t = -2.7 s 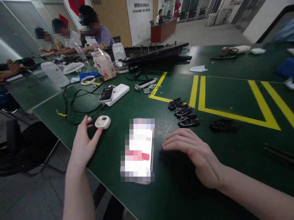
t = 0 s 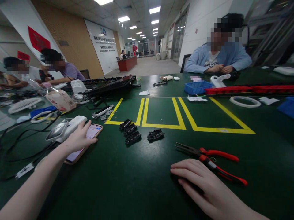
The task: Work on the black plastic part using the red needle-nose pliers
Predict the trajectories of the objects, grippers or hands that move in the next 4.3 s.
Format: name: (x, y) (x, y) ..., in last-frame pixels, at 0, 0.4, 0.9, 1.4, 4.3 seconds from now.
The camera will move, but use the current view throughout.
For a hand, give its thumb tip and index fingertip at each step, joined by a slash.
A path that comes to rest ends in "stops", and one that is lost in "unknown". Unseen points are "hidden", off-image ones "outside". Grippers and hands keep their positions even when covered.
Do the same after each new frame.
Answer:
black plastic part: (156, 136) (155, 136) (159, 162) (159, 170) (158, 168)
red needle-nose pliers: (205, 157) (205, 157) (202, 155) (195, 152) (195, 152)
left hand: (98, 136)/(92, 120) (158, 147)/(153, 128) (154, 165)/(159, 153) (156, 177)/(160, 162) unknown
right hand: (181, 181)/(168, 170) (193, 161)/(198, 139) (200, 162)/(205, 147) (194, 157)/(194, 143) (193, 158)/(195, 148)

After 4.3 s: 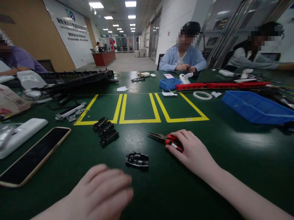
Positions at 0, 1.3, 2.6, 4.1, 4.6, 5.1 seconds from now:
black plastic part: (137, 161) (144, 181) (143, 187) (143, 179) (143, 182) (143, 182)
red needle-nose pliers: (169, 140) (172, 173) (170, 174) (170, 171) stops
right hand: (167, 145)/(169, 136) (168, 164)/(166, 162) (165, 165)/(167, 166) (167, 163)/(168, 163) stops

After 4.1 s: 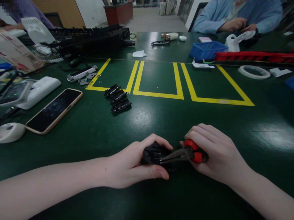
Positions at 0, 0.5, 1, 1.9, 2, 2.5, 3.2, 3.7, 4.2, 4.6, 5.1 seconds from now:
left hand: (172, 176)/(171, 150) (172, 182)/(173, 154) (173, 184)/(173, 155) (172, 181)/(172, 156) (173, 182)/(173, 156) (173, 181)/(172, 156) (173, 182)/(172, 156) (173, 181)/(173, 156) (173, 182)/(173, 159) (172, 181)/(173, 159) (171, 184)/(174, 156)

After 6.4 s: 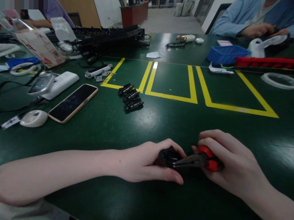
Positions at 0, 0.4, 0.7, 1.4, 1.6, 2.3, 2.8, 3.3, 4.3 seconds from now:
left hand: (185, 186)/(186, 160) (185, 187)/(186, 161) (187, 189)/(187, 162) (185, 190)/(186, 162) (185, 188)/(185, 161) (185, 191)/(186, 163) (184, 181)/(189, 157) (181, 176)/(189, 156) (181, 184)/(187, 159)

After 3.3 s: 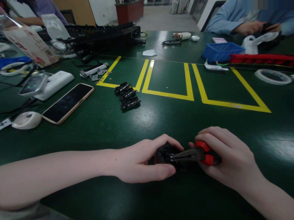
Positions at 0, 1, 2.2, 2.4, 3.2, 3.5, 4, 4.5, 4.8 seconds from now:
black plastic part: (165, 155) (166, 156) (166, 156) (179, 157) (183, 158) (185, 159) (178, 151) (156, 137) (159, 146)
red needle-nose pliers: (199, 154) (197, 156) (203, 147) (202, 145) (200, 141) (199, 140) (207, 140) (202, 143) (199, 149)
left hand: (179, 173)/(186, 153) (178, 180)/(184, 155) (176, 174)/(176, 142) (175, 175)/(173, 141) (186, 174)/(189, 139) (196, 188)/(189, 135) (192, 168)/(184, 124) (168, 154)/(165, 120) (172, 166)/(172, 124)
right hand: (195, 146)/(196, 145) (195, 150)/(195, 149) (196, 142)/(196, 137) (197, 142)/(197, 137) (197, 139)/(197, 137) (196, 140)/(196, 137) (197, 140)/(196, 131) (191, 147)/(194, 134) (192, 154)/(191, 138)

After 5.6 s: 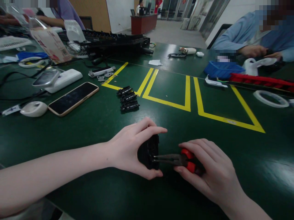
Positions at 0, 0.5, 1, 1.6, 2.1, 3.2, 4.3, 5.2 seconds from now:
red needle-nose pliers: (184, 160) (184, 159) (183, 158) (183, 157) (183, 157) (182, 156) stops
right hand: (177, 164)/(179, 147) (175, 163)/(179, 148) (176, 162)/(179, 149) (175, 160)/(179, 149) (175, 160)/(179, 151) (175, 158)/(178, 151) stops

